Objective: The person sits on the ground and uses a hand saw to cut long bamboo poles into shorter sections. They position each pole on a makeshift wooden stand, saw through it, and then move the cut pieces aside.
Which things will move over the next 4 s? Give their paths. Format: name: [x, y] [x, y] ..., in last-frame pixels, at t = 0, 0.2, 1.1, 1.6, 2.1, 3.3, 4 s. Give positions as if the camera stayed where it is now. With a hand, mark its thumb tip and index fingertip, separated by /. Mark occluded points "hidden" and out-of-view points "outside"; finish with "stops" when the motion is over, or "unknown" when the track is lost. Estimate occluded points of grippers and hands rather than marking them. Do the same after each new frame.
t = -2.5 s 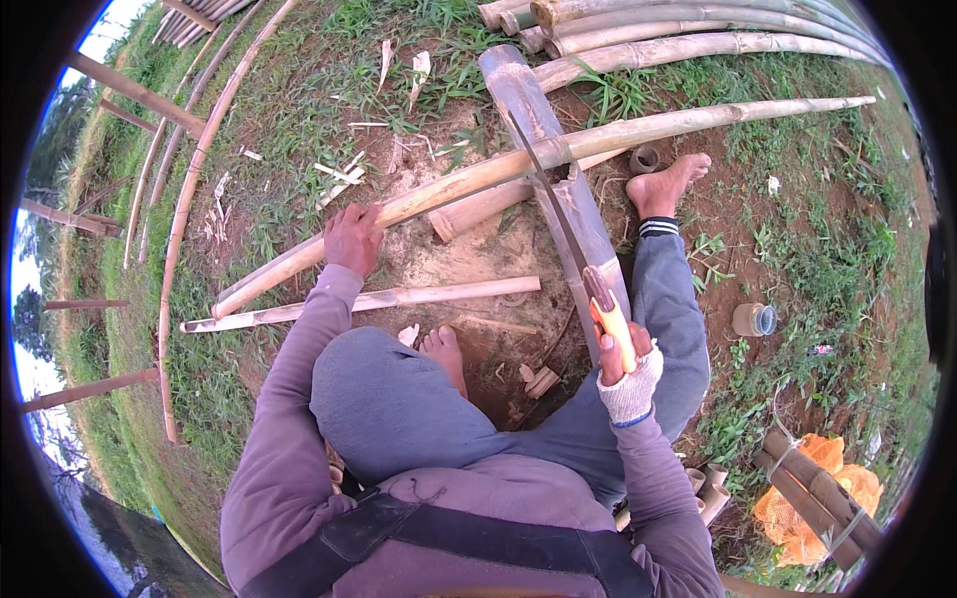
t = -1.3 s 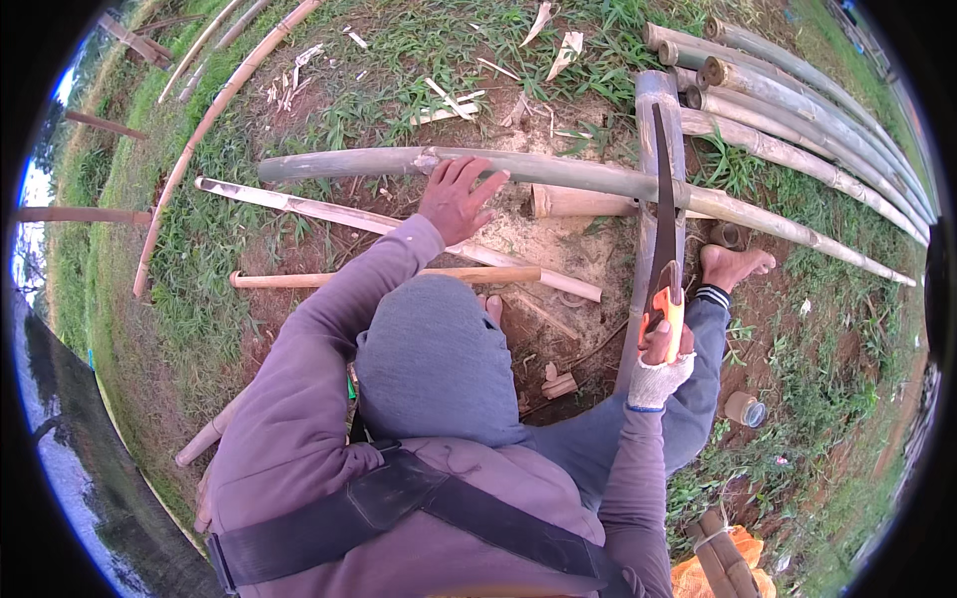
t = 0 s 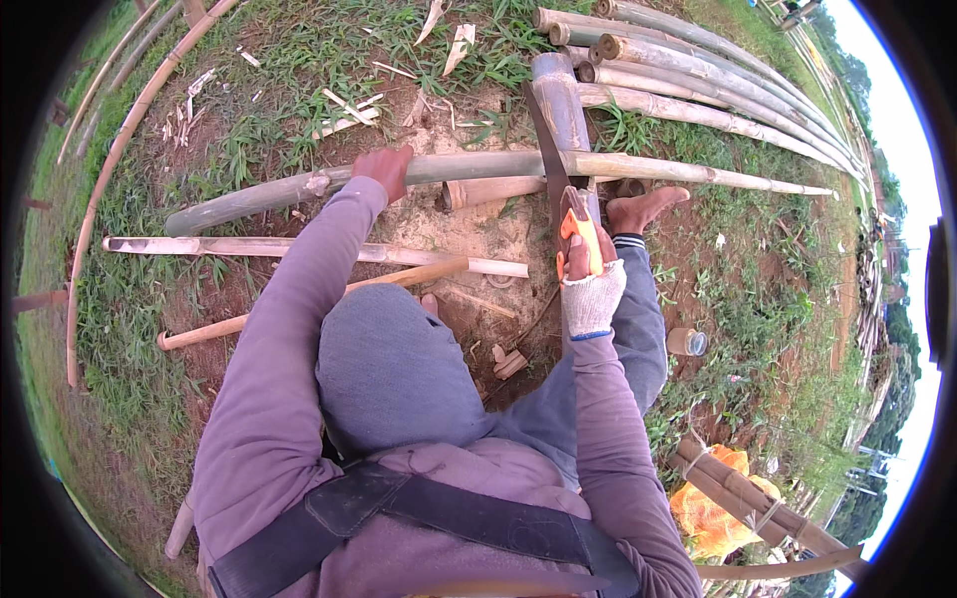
hand saw with orange handle: [559, 187] [559, 230] [568, 223] [562, 171] [567, 170] [582, 230] [575, 268]
left hand: [397, 182]/[401, 161] [391, 185]/[394, 164] [394, 185]/[402, 165] [395, 184]/[402, 165] [395, 189]/[402, 167] [383, 196]/[389, 173] [383, 193]/[390, 174]
right hand: [580, 245]/[586, 226] [583, 297]/[590, 275] [600, 290]/[607, 270] [587, 218]/[597, 200] [584, 223]/[590, 209] [592, 285]/[600, 263] [600, 331]/[603, 304]

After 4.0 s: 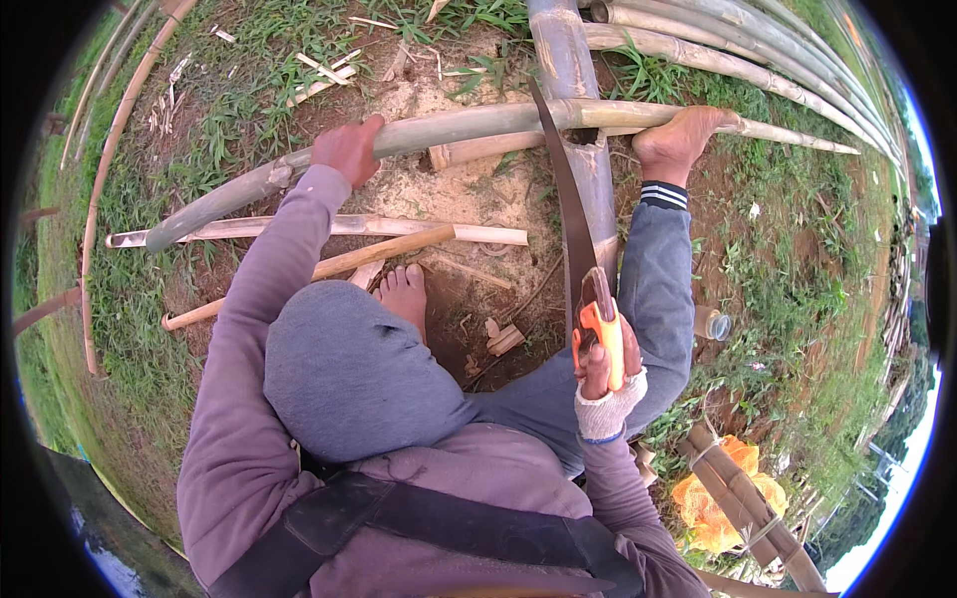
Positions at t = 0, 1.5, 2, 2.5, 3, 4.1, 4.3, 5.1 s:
hand saw with orange handle: [579, 247] [599, 243] [602, 260] [594, 247] [585, 237] [580, 245] [551, 108] [575, 238]
right hand: [600, 330]/[612, 292] [636, 340]/[635, 340] [630, 347]/[633, 343] [620, 337]/[625, 335] [608, 330]/[617, 325] [597, 321]/[606, 317] [576, 176]/[588, 179] [590, 311]/[602, 305]

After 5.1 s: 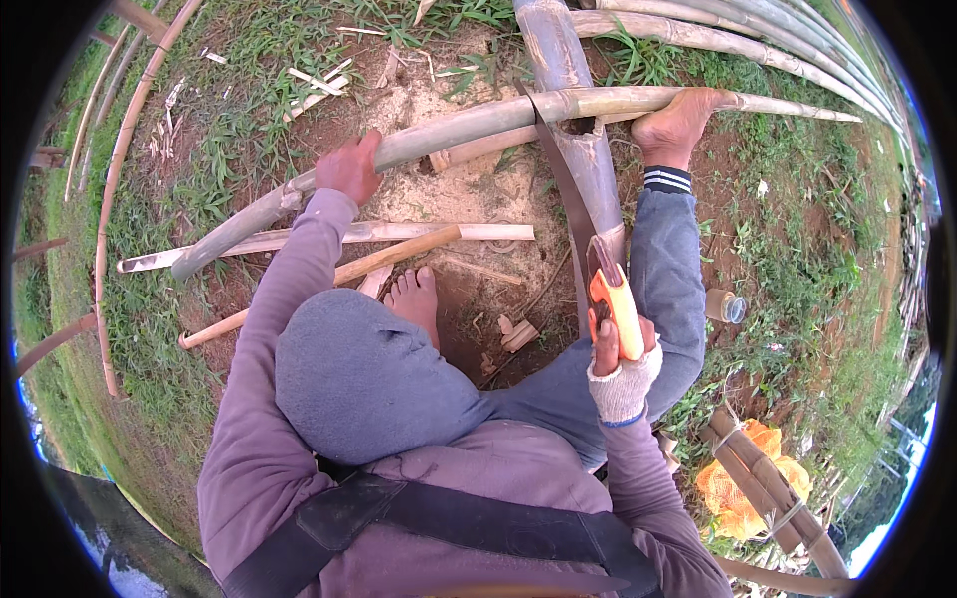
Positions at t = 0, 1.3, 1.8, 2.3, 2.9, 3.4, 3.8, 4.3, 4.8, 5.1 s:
hand saw with orange handle: [582, 232] [532, 144] [520, 195] stops
long bamboo pole: [516, 112] [545, 106] [705, 105] [705, 105] [705, 105] [705, 105] [725, 108] [557, 77] [436, 82] [416, 119]
short green bamboo section: hidden hidden [776, 114] [773, 520] [612, 497] [608, 513] [654, 514] hidden hidden hidden
left hand: [377, 170]/[374, 145] [361, 185]/[357, 152] [706, 100]/[705, 9] unknown
right hand: [600, 305]/[612, 298] [546, 223]/[563, 219] [527, 332]/[596, 257] [777, 533]/[820, 538] [555, 551]/[580, 553] [570, 550]/[587, 549] [650, 443]/[677, 436] [635, 365]/[654, 346] [538, 310]/[545, 278] [469, 280]/[460, 238]

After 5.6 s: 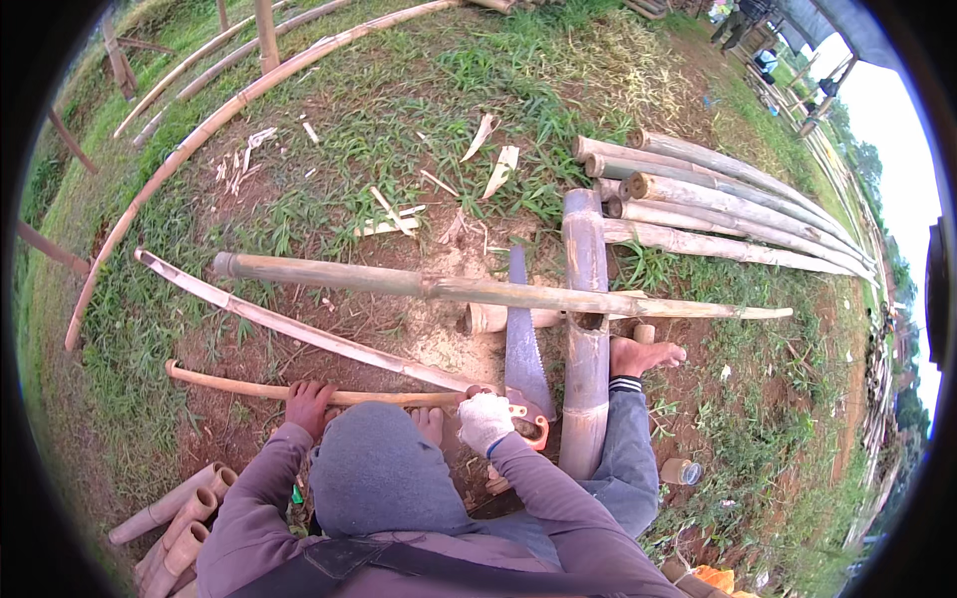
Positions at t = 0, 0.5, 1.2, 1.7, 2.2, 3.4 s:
long bamboo pole: [538, 296] [538, 296] [538, 296] [538, 296] [526, 290] [570, 301]
yellowish split bamboo measuring strip: [341, 398] [331, 392] [344, 322] [371, 303] [365, 310] [440, 312]
left hand: [336, 412]/[332, 386] [360, 398]/[367, 380] [416, 357]/[417, 329] [447, 336]/[445, 307] [402, 315]/[413, 301] [419, 325]/[419, 300]
right hand: [468, 422]/[467, 408] [482, 429]/[486, 395] [526, 374]/[525, 344] [551, 344]/[548, 315] [554, 337]/[547, 310] [512, 449]/[524, 438]

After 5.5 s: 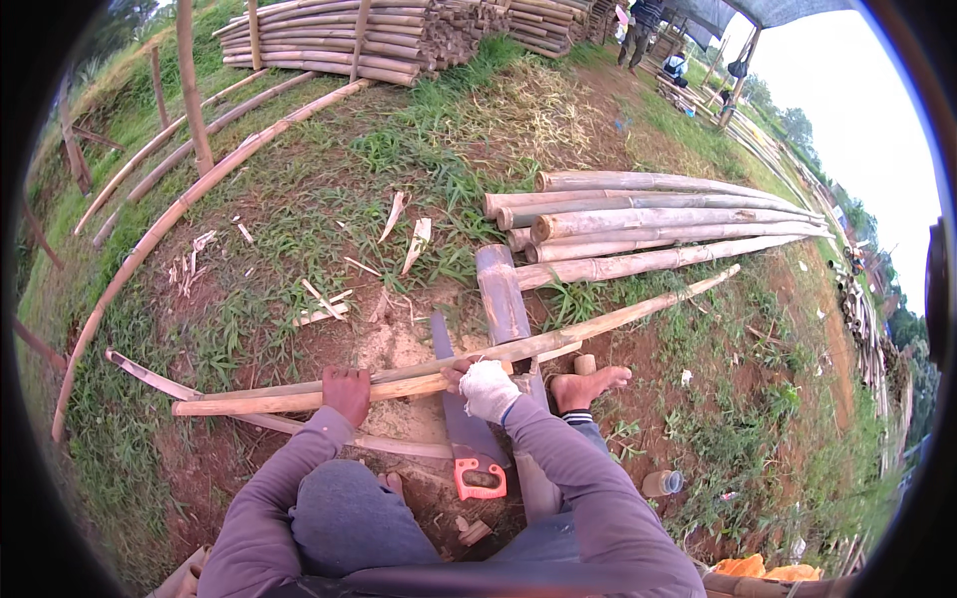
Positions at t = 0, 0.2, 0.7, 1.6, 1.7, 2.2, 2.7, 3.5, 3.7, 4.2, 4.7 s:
hand saw with orange handle: [468, 426] [468, 426] [468, 426] [469, 418] [462, 418] [526, 467] [565, 431] [549, 411] [548, 410] [544, 400] [536, 390]
long bamboo pole: [516, 350] [522, 343] [525, 344] [532, 345] [518, 343] [544, 338] [533, 342] [527, 344] [526, 343] [529, 344] [477, 357]
yellowish split bamboo measuring strip: [359, 395] [364, 387] [365, 378] [387, 379] [379, 381] [406, 373] [389, 377] [381, 378] [383, 377] [387, 379] [298, 464]
left hand: [360, 390]/[361, 383] [363, 386]/[363, 377] [377, 395]/[370, 373] [376, 391]/[375, 368] [367, 389]/[365, 366] [366, 387]/[364, 363] [365, 388]/[366, 363] [367, 388]/[365, 362] [362, 388]/[363, 363] [362, 395]/[362, 372] [331, 464]/[334, 443]
right hand: [456, 391]/[449, 373] [463, 386]/[455, 367] [462, 378]/[454, 359] [484, 500]/[485, 493] [477, 500]/[480, 493] [533, 533]/[537, 499] [573, 492]/[589, 469] [569, 462]/[577, 444] [567, 469]/[574, 451] [564, 453]/[572, 438] [561, 440]/[564, 432]

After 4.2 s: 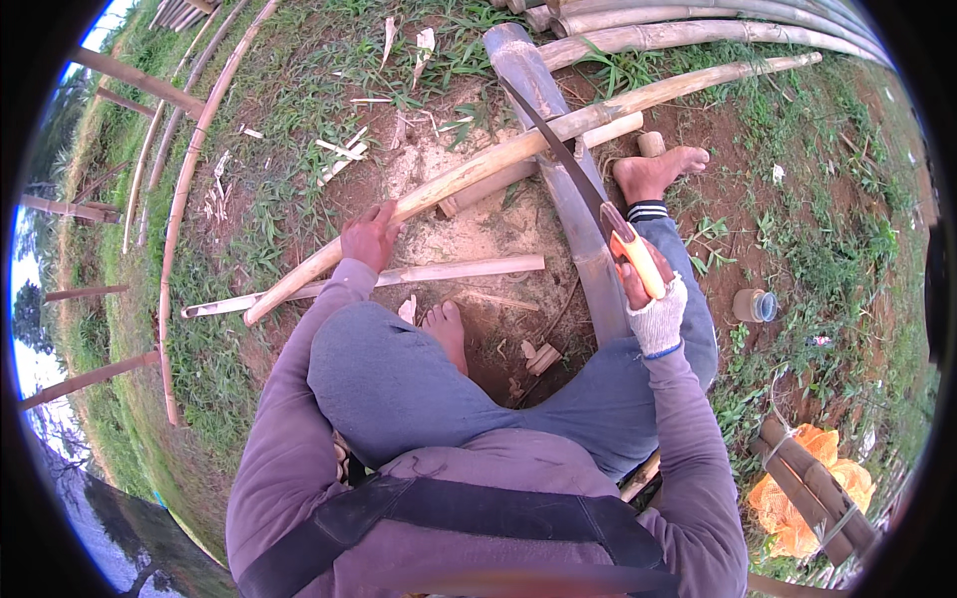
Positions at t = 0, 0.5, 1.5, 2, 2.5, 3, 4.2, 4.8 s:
hand saw with orange handle: [589, 194] [584, 178] [551, 187] [558, 180] [547, 181] [536, 151] [562, 223] [568, 227]
long bamboo pole: [565, 127] [501, 154] [496, 149] [496, 149] [495, 151] [509, 142] [521, 142] [509, 140]
yellowish split bamboo measuring strip: [407, 206] [351, 325] [439, 311] stops
left hand: [399, 232]/[393, 208] [390, 313]/[390, 290] [401, 206]/[399, 185] [404, 203]/[402, 184] [398, 203]/[398, 187] [404, 203]/[401, 185] [400, 210]/[396, 191] [397, 211]/[391, 193]
right hand: [627, 265]/[636, 243] [620, 247]/[625, 236] [582, 250]/[597, 225] [586, 240]/[598, 221] [574, 250]/[588, 227] [550, 188]/[561, 168] [589, 287]/[604, 258] [599, 309]/[609, 280]

